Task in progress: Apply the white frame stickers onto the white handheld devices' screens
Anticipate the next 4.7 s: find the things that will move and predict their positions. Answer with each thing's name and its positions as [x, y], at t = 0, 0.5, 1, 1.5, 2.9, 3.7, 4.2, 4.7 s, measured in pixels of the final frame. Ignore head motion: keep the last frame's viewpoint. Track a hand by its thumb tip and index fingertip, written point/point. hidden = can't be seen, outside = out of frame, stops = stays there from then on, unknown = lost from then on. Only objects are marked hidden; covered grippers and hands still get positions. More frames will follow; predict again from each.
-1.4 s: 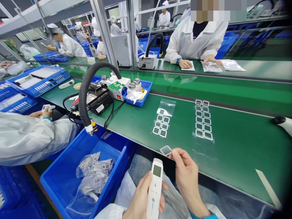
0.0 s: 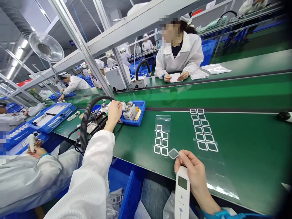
white handheld thermometer: [182, 196] [182, 197] [187, 211] [182, 218] outside [182, 206] [193, 199] [174, 196]
white frame sticker: [173, 154] [173, 154] [173, 155] [170, 156] [167, 157] [171, 156] [184, 154] [183, 155]
white cleaning wipe: [123, 106] [124, 107] [154, 178] hidden [157, 184] [160, 158] [129, 123] [129, 123]
left hand: [121, 105]/[123, 105] [124, 107]/[123, 107] [157, 169]/[159, 171] [176, 191]/[188, 197] [157, 182]/[167, 187] [155, 157]/[162, 162] [144, 130]/[147, 133] [166, 173]/[187, 197]
right hand: [180, 151]/[178, 155] [179, 152]/[179, 156] [178, 152]/[182, 161] [176, 153]/[179, 162] [172, 154]/[177, 167] [176, 153]/[178, 163] [190, 152]/[193, 161] [190, 153]/[191, 159]

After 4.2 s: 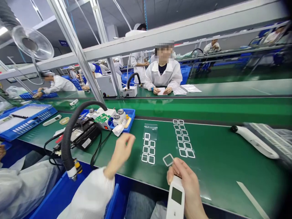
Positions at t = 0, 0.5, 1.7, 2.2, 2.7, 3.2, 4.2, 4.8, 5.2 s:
white handheld thermometer: [176, 204] [155, 199] [157, 200] [163, 204] [163, 186] [171, 164] [186, 105] [184, 102] [184, 102]
white frame sticker: [168, 160] [167, 162] [163, 184] [172, 194] [178, 182] hidden hidden hidden hidden
clear sheet of frame stickers: [149, 145] [149, 145] [149, 145] [149, 145] [149, 145] [149, 145] [149, 145] [149, 145] [155, 142]
left hand: [134, 137]/[136, 141] [153, 180]/[171, 202] [159, 181]/[168, 199] [167, 191]/[175, 206] [157, 169]/[170, 183] [156, 154]/[153, 156] [147, 130]/[146, 132] [153, 133]/[151, 134] [151, 133]/[149, 133]
right hand: [173, 158]/[175, 166] [173, 159]/[174, 165] [172, 192]/[165, 182] [171, 182]/[166, 180] [183, 185]/[181, 180] [184, 157]/[188, 163] [189, 107]/[196, 107] [170, 123]/[170, 125] [157, 135]/[157, 136]

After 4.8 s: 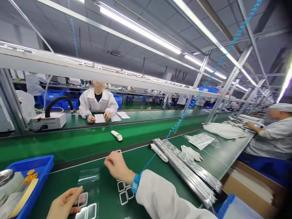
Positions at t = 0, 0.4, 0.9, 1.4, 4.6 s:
clear sheet of frame stickers: [87, 201] [85, 206] outside outside [78, 212]
right hand: [106, 161]/[106, 163] [89, 188]/[90, 188] [90, 185]/[89, 191] [88, 186]/[85, 194] unknown

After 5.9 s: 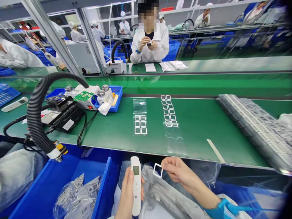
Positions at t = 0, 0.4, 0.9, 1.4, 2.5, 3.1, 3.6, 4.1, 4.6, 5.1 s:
white handheld thermometer: [136, 186] [139, 185] [145, 183] [143, 182] [155, 128] [180, 79] [183, 62] [183, 62] hidden hidden
white frame sticker: [158, 170] [158, 170] [149, 170] [147, 169] [168, 138] hidden hidden hidden hidden hidden
clear sheet of frame stickers: [141, 117] [141, 117] [141, 117] [141, 117] [141, 117] [141, 117] [157, 119] [165, 117] [152, 118] [153, 120]
left hand: [133, 168]/[140, 176] [135, 168]/[144, 176] [143, 168]/[153, 176] [142, 167]/[151, 179] [140, 122]/[141, 126] [135, 111]/[134, 116] [155, 100]/[154, 107] [162, 108]/[162, 111] [150, 99]/[150, 101] [152, 102]/[153, 105]
right hand: [159, 163]/[166, 168] [159, 163]/[165, 167] [151, 161]/[156, 168] [155, 173]/[147, 167] [171, 142]/[169, 139] [181, 85]/[183, 84] [170, 102]/[165, 101] [170, 101]/[168, 107] [160, 110]/[158, 113] [164, 105]/[162, 107]

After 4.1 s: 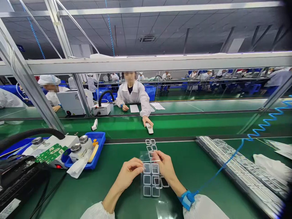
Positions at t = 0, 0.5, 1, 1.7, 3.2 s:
clear sheet of frame stickers: [151, 175] [136, 177] [137, 179] [136, 182] hidden
left hand: [144, 167]/[145, 169] [130, 154]/[132, 154] [134, 156]/[136, 157] [133, 156]/[136, 159] unknown
right hand: [152, 152]/[152, 158] [143, 166]/[142, 169] [146, 159]/[146, 159] [148, 160]/[148, 167] unknown

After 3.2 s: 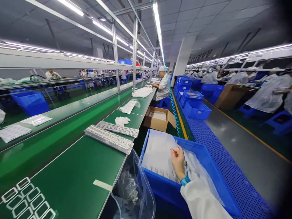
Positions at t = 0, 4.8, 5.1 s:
white handheld thermometer: hidden [89, 144] [77, 142]
right hand: [168, 148]/[169, 144] [89, 144]/[86, 131] [78, 138]/[86, 117]

